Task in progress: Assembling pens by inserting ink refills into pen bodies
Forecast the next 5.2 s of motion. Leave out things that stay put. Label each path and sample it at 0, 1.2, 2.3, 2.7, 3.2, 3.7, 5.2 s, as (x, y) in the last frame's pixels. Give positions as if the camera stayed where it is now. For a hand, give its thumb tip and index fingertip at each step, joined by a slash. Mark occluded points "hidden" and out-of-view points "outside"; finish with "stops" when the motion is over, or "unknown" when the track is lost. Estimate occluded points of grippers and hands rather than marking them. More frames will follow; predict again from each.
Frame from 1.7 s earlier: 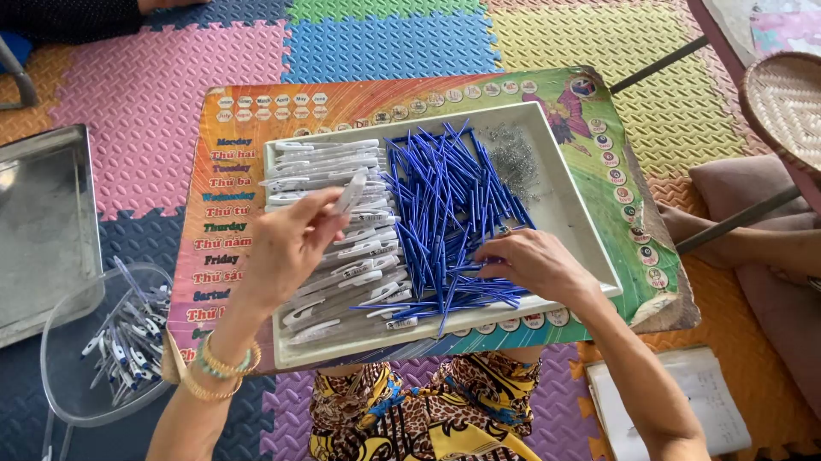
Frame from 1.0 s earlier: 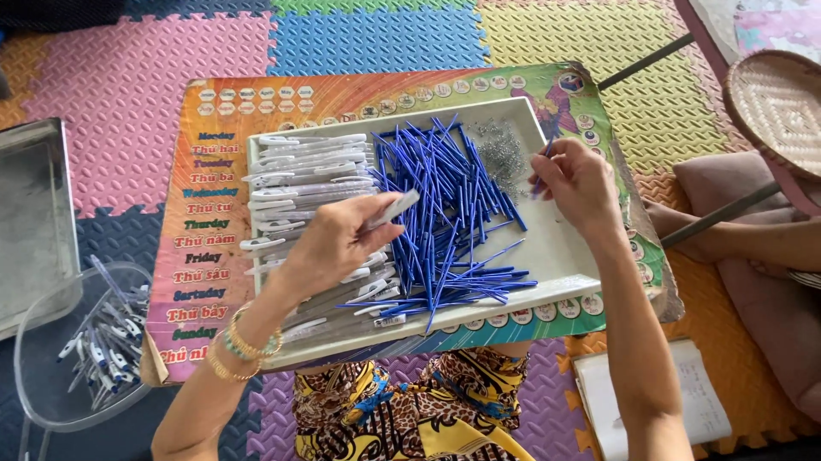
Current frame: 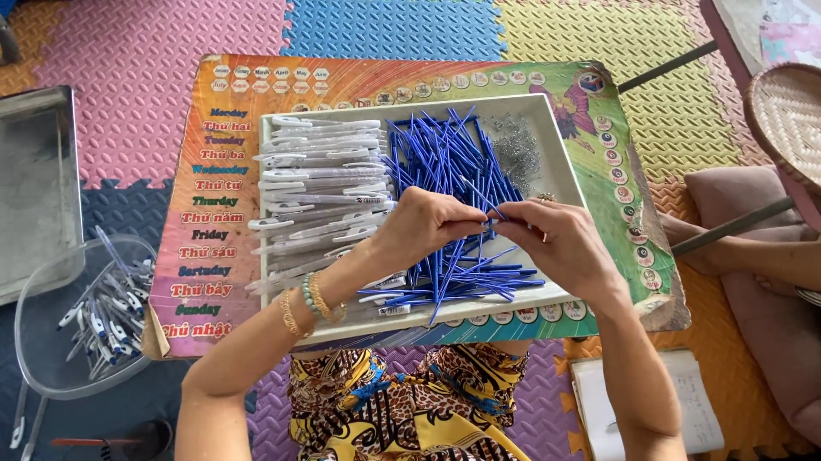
white pen body: hidden hidden (350, 252) (356, 253) (363, 245) (402, 225) (402, 233)
thin blue ink refill: (494, 218) (489, 223) (408, 242) (378, 249) hidden hidden hidden
blue pen plunger: hidden hidden hidden hidden (533, 206) (509, 224) (473, 202)
left hand: (480, 227)/(487, 220) (431, 214)/(441, 209) (342, 268)/(342, 248) (350, 264)/(352, 251) (374, 238)/(381, 211) (400, 233)/(413, 196) (419, 242)/(429, 215)
right hand: (498, 228)/(494, 214) (533, 232)/(517, 225) (436, 243)/(414, 242) (384, 263)/(364, 252) (536, 215)/(536, 196) (522, 206)/(514, 193) (483, 194)/(480, 190)

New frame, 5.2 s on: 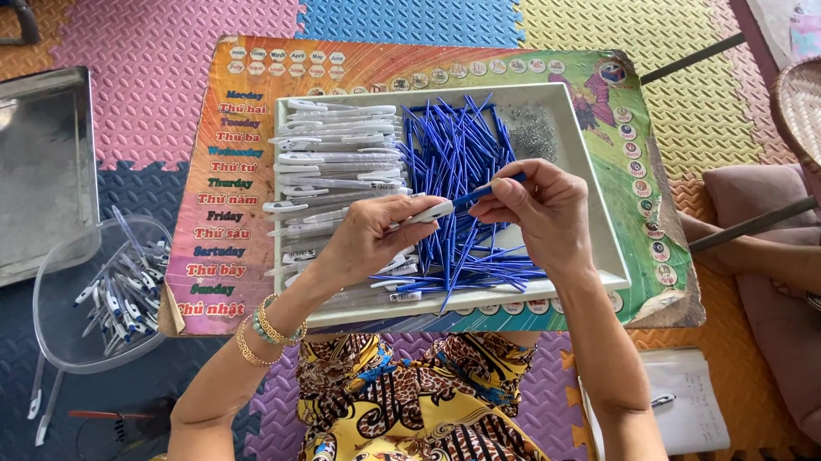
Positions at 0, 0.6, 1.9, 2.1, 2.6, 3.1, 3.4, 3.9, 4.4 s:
white pen body: (417, 219) (418, 223) (416, 224) (419, 225) (79, 180) (116, 269) hidden hidden hidden
thin blue ink refill: hidden hidden hidden hidden hidden hidden (456, 237) (487, 220) (566, 164)
blue pen plunger: (489, 190) (474, 204) (455, 208) (454, 212) (75, 136) hidden hidden hidden hidden
left hand: (433, 228)/(445, 201) (429, 234)/(442, 206) (428, 234)/(437, 207) (433, 235)/(440, 205) (86, 189)/(81, 167) (163, 276)/(124, 245) (156, 185)/(146, 157) (424, 221)/(431, 210) (427, 231)/(435, 222)
right hand: (500, 182)/(497, 178) (473, 202)/(468, 197) (461, 203)/(457, 199) (458, 221)/(446, 196) (541, 188)/(537, 177) (478, 233)/(470, 216) (445, 231)/(460, 226) (493, 218)/(485, 211) (561, 184)/(567, 179)

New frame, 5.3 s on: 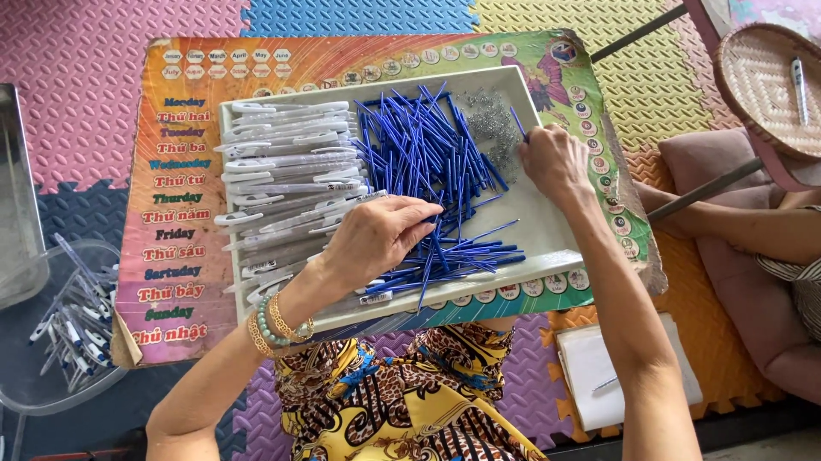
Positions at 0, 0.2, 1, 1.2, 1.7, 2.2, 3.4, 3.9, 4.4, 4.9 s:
white pen body: hidden hidden hidden hidden hidden (330, 254) (344, 232) (299, 236) (299, 236) (338, 233)
thin blue ink refill: (523, 133) (533, 146) (512, 173) (518, 177) (464, 198) (397, 221) hidden hidden hidden hidden
left hand: (432, 226)/(440, 211) (428, 225)/(436, 211) (429, 198)/(435, 183) (425, 210)/(432, 196) (413, 209)/(413, 184) (325, 268)/(326, 248) (352, 239)/(354, 225) (334, 419)/(356, 391) unknown
right hand: (524, 146)/(529, 149) (529, 155)/(533, 160) (492, 175)/(484, 175) (506, 171)/(505, 170) (441, 202)/(434, 198) (382, 231)/(375, 227) (491, 367)/(492, 367) unknown

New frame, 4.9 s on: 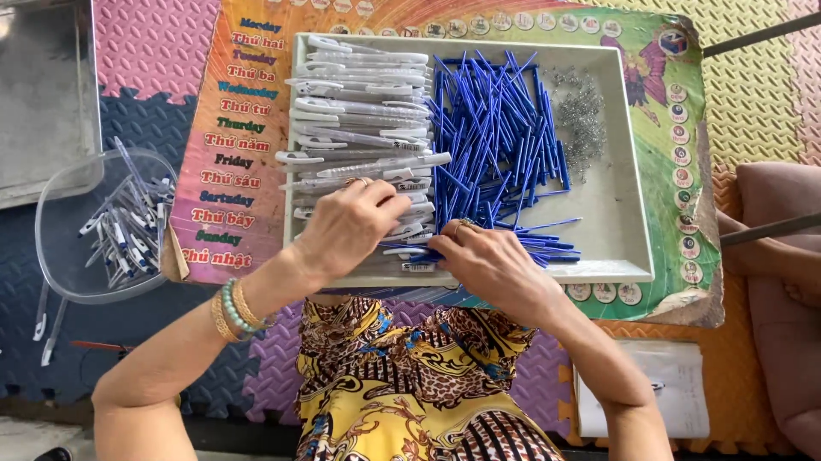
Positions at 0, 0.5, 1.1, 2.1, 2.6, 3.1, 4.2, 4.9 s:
white pen body: (400, 195) (398, 200) (409, 192) (412, 205) (417, 208) (424, 211) (426, 197) (147, 227)
blue pen plunger: hidden (434, 242) (501, 185) (465, 198) (488, 196) (481, 199) (470, 183) hidden
left hand: (397, 222)/(403, 204) (398, 221)/(395, 203) (419, 201)/(433, 178) (425, 216)/(441, 191) (429, 221)/(443, 197) (428, 226)/(439, 203) (437, 209)/(444, 185) (169, 216)/(158, 205)
right hand: (442, 262)/(438, 251) (440, 253)/(437, 237) (493, 187)/(478, 177) (471, 201)/(463, 194) (499, 202)/(500, 180) (491, 196)/(493, 180) (476, 204)/(479, 171) (460, 237)/(454, 217)

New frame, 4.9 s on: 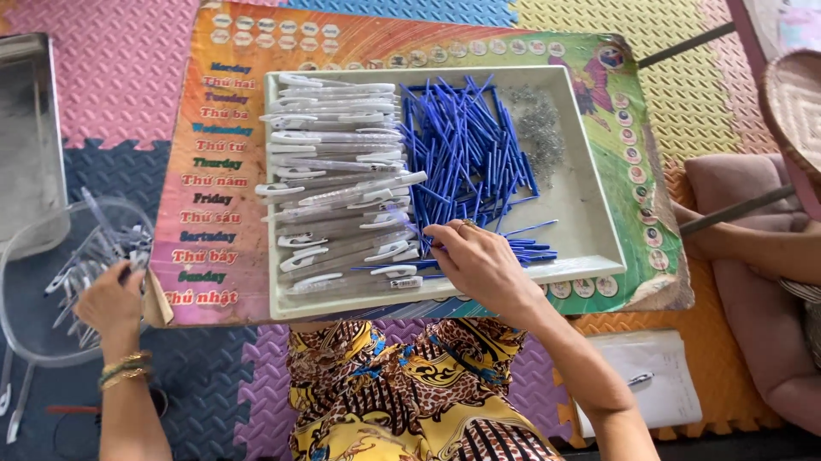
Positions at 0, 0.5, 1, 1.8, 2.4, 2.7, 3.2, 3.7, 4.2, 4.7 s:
thin blue ink refill: (421, 233) (592, 157) (604, 187) (572, 150) (568, 161) (529, 199) (592, 195) (583, 201) (549, 189) (486, 160)
left hand: (141, 262)/(128, 252) (149, 279)/(134, 283) (84, 231)/(64, 224) (463, 202)/(476, 191) (469, 213)/(482, 204) (526, 214)/(531, 193) (480, 186)/(488, 179) (475, 191)/(483, 183) (388, 191)/(388, 166) (389, 199)/(394, 181)
right hand: (437, 248)/(429, 230) (588, 192)/(592, 171) (622, 196)/(614, 193) (574, 170)/(577, 160) (571, 181)/(574, 177) (536, 207)/(537, 195) (571, 190)/(574, 189) (558, 195)/(561, 195) (519, 185)/(521, 185) (468, 161)/(466, 157)

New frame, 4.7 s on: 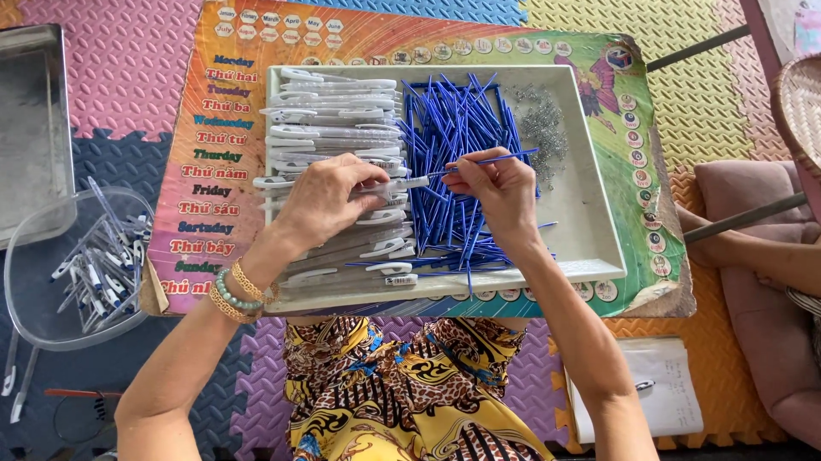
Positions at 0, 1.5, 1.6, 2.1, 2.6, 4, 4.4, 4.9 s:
white pen body: (372, 191) (399, 170) (401, 170) (404, 173) (420, 196) (420, 196) (426, 193) (36, 140)
blue pen plunger: hidden hidden hidden (487, 171) (510, 153) (484, 173) (473, 171) (37, 99)
left hand: (383, 200)/(388, 182) (398, 188)/(410, 157) (401, 187)/(412, 158) (406, 196)/(412, 165) (421, 210)/(434, 180) (420, 212)/(437, 184) (425, 214)/(441, 182) (51, 163)/(66, 158)
right hand: (463, 164)/(461, 160) (460, 190)/(453, 173) (468, 186)/(461, 178) (482, 184)/(483, 164) (517, 153)/(516, 142) (473, 174)/(470, 165) (475, 188)/(471, 159) (440, 210)/(436, 194)

